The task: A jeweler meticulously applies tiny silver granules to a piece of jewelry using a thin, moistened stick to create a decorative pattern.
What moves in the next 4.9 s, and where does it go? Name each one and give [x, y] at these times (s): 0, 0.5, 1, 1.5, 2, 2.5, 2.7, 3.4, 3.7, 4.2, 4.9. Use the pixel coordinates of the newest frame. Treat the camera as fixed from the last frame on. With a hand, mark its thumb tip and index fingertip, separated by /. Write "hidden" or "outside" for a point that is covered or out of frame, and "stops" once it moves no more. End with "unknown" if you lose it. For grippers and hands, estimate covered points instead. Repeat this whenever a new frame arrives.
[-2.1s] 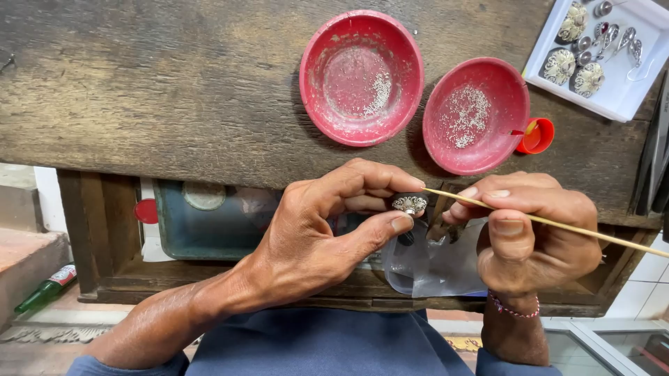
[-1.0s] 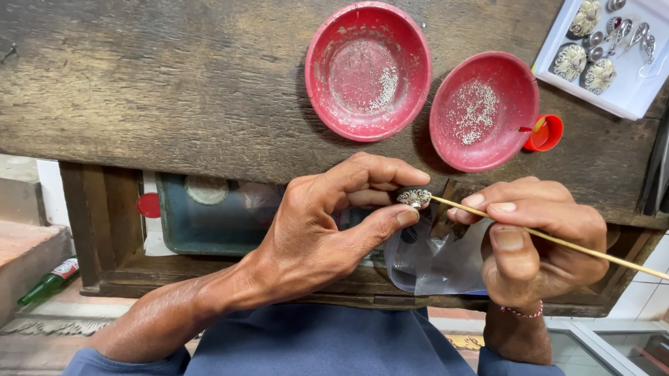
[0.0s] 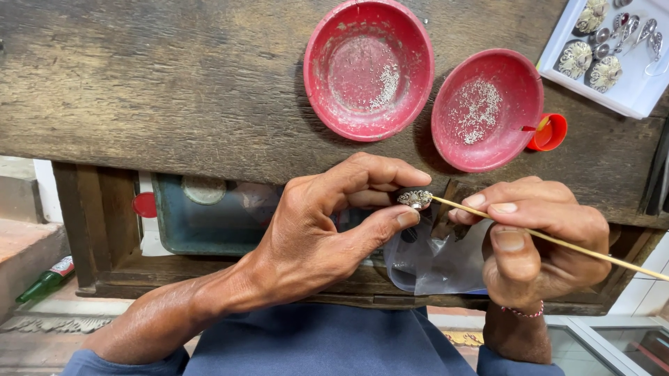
thin wooden stick: [550, 238] [550, 234] [585, 223] [579, 199] [580, 187] [577, 187] [577, 187] [579, 186] [578, 197] [551, 226] [549, 222]
right hand: [504, 218]/[501, 209] [504, 214]/[499, 205] [542, 196]/[533, 181] [542, 171]/[537, 170] [549, 161]/[541, 162] [543, 161]/[537, 162] [544, 161]/[537, 162] [545, 161]/[538, 160] [557, 182]/[542, 174] [520, 210]/[509, 201] [514, 207]/[505, 199]

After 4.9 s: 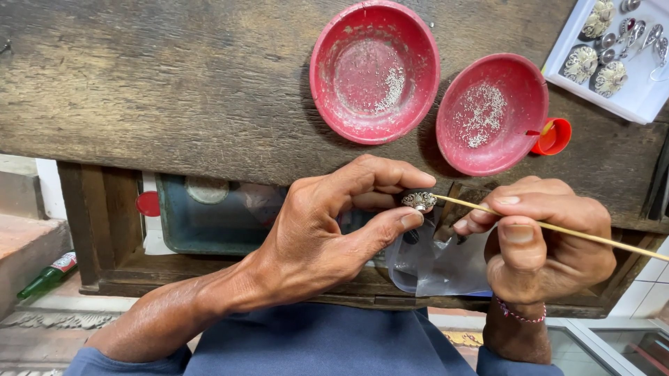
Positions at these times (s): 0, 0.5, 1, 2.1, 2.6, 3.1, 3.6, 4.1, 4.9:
thin wooden stick: [552, 227] [551, 228] [549, 228] [556, 229] [557, 240] [559, 239] [562, 248] [559, 249] [563, 228]
right hand: [517, 211]/[508, 202] [518, 214]/[506, 201] [516, 213]/[507, 205] [528, 217]/[516, 201] [511, 219]/[511, 209] [513, 218]/[509, 206] [503, 221]/[499, 207] [499, 217]/[499, 208] [529, 208]/[511, 197]

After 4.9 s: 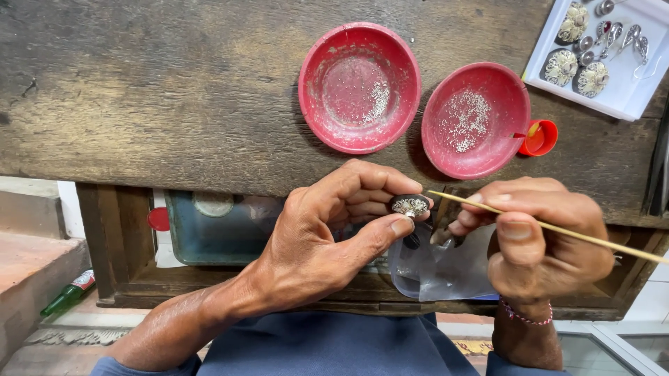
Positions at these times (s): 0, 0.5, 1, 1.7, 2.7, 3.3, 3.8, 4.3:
ornate oval silver jewelry piece: [410, 207] [422, 194] [422, 195] [425, 193] [415, 195] stops
thin wooden stick: [549, 227] outside [661, 204] [655, 199] [551, 269] [550, 270] [537, 279] [544, 280]
left hand: [407, 224]/[415, 191] [420, 219]/[421, 179] [419, 218]/[419, 176] [422, 216]/[422, 175] [415, 215]/[418, 177] stops
right hand: [514, 209]/[498, 198] [633, 169]/[626, 165] [608, 157]/[604, 155] [627, 168]/[624, 165] [505, 236]/[507, 226] [495, 235]/[491, 222] [484, 241]/[482, 227] [487, 241]/[488, 224]

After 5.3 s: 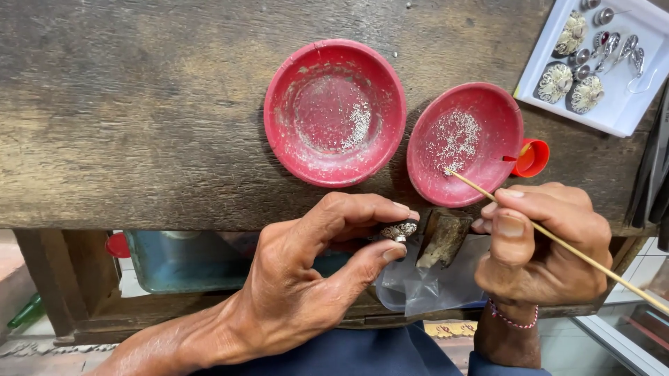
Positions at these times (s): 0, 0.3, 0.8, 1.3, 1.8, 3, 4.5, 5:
ornate oval silver jewelry piece: [397, 230] [398, 229] [397, 230] [398, 230] [397, 238] stops
thin wooden stick: [559, 241] [559, 238] [558, 239] [554, 240] [537, 256] stops
left hand: [398, 253]/[401, 210] [398, 253]/[401, 210] [397, 253]/[400, 211] [397, 253]/[400, 211] [398, 258]/[402, 220] stops
right hand: [511, 202]/[509, 195] [512, 202]/[510, 196] [510, 202]/[508, 195] [506, 205]/[503, 195] [521, 246]/[511, 230] [499, 244]/[488, 232] stops

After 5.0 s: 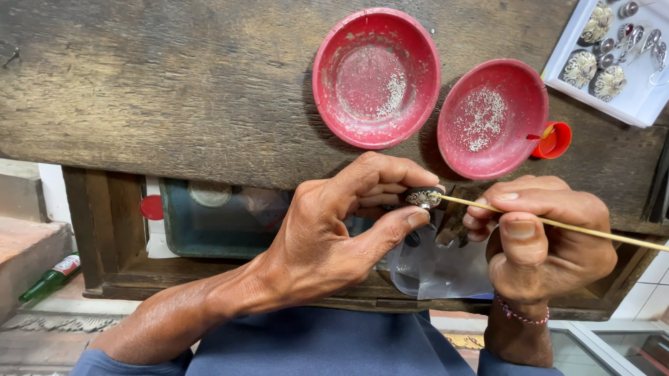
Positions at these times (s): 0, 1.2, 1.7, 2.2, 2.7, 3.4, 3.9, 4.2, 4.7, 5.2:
thin wooden stick: [554, 222] [584, 203] [581, 199] [579, 199] [574, 214] [559, 236] stops
right hand: [520, 208]/[508, 203] [546, 171]/[537, 168] [542, 168]/[534, 166] [538, 168]/[529, 163] [555, 202]/[547, 191] [521, 218]/[514, 206] [516, 214]/[510, 205] [517, 216]/[511, 204] [519, 215]/[509, 205] [530, 216]/[522, 204]

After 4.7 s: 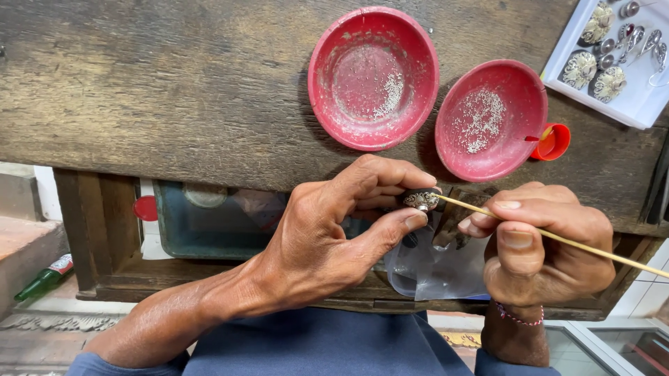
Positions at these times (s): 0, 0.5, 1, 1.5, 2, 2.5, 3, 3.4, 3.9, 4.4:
thin wooden stick: [553, 236] [558, 238] [570, 238] [636, 237] outside outside outside [624, 216] [565, 246] [564, 249]
right hand: [518, 218]/[507, 207] [529, 219]/[520, 206] [539, 218]/[530, 205] [603, 208]/[580, 192] [636, 172]/[630, 172] [626, 165]/[620, 165] [634, 167]/[629, 167] [629, 201]/[619, 201] [534, 226]/[519, 213] [525, 226]/[516, 215]

